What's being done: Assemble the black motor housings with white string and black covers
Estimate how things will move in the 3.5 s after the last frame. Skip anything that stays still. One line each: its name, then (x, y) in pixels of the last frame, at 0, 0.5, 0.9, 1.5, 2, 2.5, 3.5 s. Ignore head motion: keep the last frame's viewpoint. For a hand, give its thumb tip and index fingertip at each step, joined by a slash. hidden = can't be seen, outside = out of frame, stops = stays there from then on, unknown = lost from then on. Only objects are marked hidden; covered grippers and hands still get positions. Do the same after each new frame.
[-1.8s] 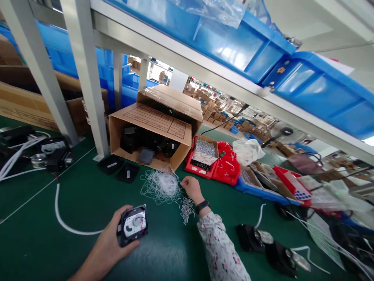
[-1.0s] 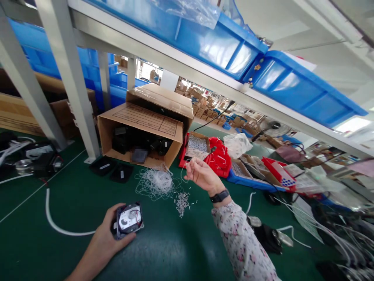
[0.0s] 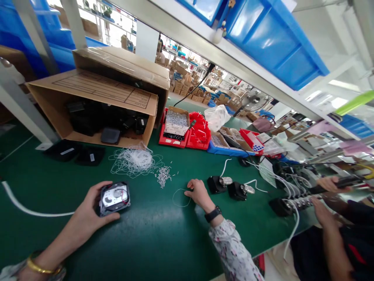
black motor housing with white cable: (114, 198) (133, 201) (124, 203) (128, 202) (130, 201) (132, 202) (133, 205)
white string loop: (181, 198) (173, 171) (118, 210) (125, 204) (128, 204) (132, 199) (133, 202)
left hand: (119, 209)/(110, 184) (135, 221)/(134, 185) (136, 217)/(133, 186) (137, 220)/(134, 187) (135, 220)/(133, 187) (133, 217)/(126, 186) (131, 221)/(129, 191)
right hand: (187, 193)/(188, 190) (179, 179)/(181, 183) (130, 211)/(128, 213) (133, 196)/(134, 197) (139, 191)/(139, 193) (135, 187)/(131, 185) (138, 188)/(138, 192)

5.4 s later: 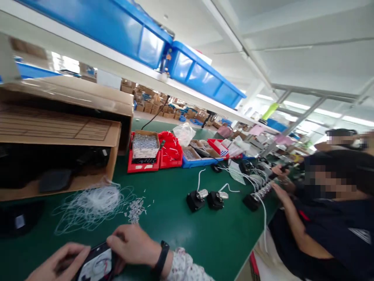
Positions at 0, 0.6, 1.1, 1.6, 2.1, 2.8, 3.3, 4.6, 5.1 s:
black motor housing with white cable: (96, 265) (98, 259) (87, 262) (82, 267) outside outside outside outside outside
black square cover: (21, 219) (21, 219) (21, 219) (21, 219) (21, 219) (21, 219) (142, 231) (82, 260) outside
right hand: (110, 244)/(109, 249) (110, 247)/(113, 231) (98, 280)/(113, 227) outside/(110, 231) (38, 235)/(33, 236) (30, 237)/(12, 228) (125, 212)/(127, 223) outside outside

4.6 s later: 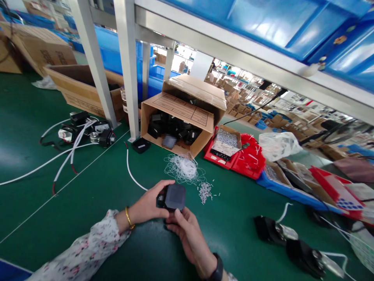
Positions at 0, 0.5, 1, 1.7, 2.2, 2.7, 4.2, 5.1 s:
black motor housing with white cable: (167, 201) (167, 209) (184, 215) (202, 230) stops
black square cover: (175, 197) (161, 209) (178, 223) hidden hidden hidden hidden hidden
left hand: (172, 207)/(175, 180) (167, 217)/(171, 198) (173, 227)/(176, 205) (193, 192)/(198, 195) (198, 187)/(200, 191) (194, 211)/(193, 215) (199, 187)/(201, 191) (184, 246)/(184, 250)
right hand: (177, 209)/(173, 207) (168, 227)/(174, 209) (193, 228)/(188, 208) (215, 199)/(217, 201) (218, 215)/(217, 212) (213, 221)/(209, 221) (220, 257)/(217, 257) (210, 271)/(203, 261)

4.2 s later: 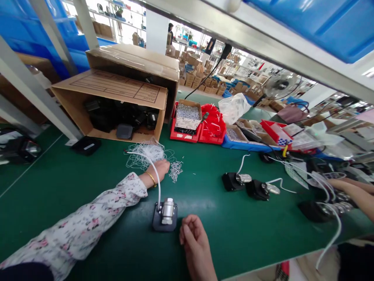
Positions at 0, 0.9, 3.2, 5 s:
black motor housing with white cable: (22, 150) (22, 150) (15, 172) (130, 188)
left hand: (166, 170)/(168, 173) (151, 233)/(152, 236) (0, 160)/outside (121, 196)/(118, 175)
right hand: (187, 226)/(185, 227) (180, 241)/(172, 237) (153, 194)/(152, 193) (162, 104)/(167, 110)

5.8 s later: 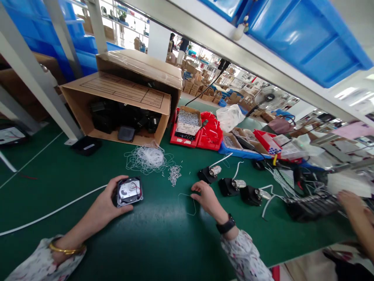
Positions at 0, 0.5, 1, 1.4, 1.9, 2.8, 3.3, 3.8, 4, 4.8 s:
black motor housing with white cable: (129, 191) (150, 194) (143, 194) (148, 194) stops
white string loop: (188, 203) (186, 186) (131, 224) (145, 197) (147, 194) (149, 192) stops
left hand: (133, 203)/(126, 178) (151, 213)/(151, 181) (152, 212)/(150, 181) (151, 216)/(150, 182) (148, 211)/(138, 174) (148, 210)/(146, 183) (148, 209)/(148, 185) (141, 182)/(142, 183) (147, 180)/(142, 185) (146, 183)/(146, 186)
right hand: (193, 195)/(192, 191) (192, 182)/(192, 185) (146, 202)/(146, 205) (157, 187)/(157, 188) (151, 181)/(147, 180) (145, 180)/(152, 181) (157, 181)/(155, 184) (158, 179)/(155, 184) (160, 176)/(155, 183) (157, 180)/(157, 190)

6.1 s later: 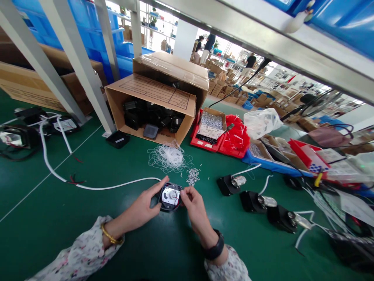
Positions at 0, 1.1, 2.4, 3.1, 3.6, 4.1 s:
white string loop: (175, 195) (200, 207) (174, 200) stops
left hand: (160, 203)/(168, 178) (170, 207)/(170, 180) (173, 215)/(174, 181) (171, 213)/(167, 187) (170, 214)/(167, 188) (170, 214)/(172, 191)
right hand: (181, 189)/(183, 196) (209, 207)/(213, 206) (183, 193)/(184, 196) (174, 184)/(171, 187) (172, 183)/(174, 186) (176, 184)/(177, 189)

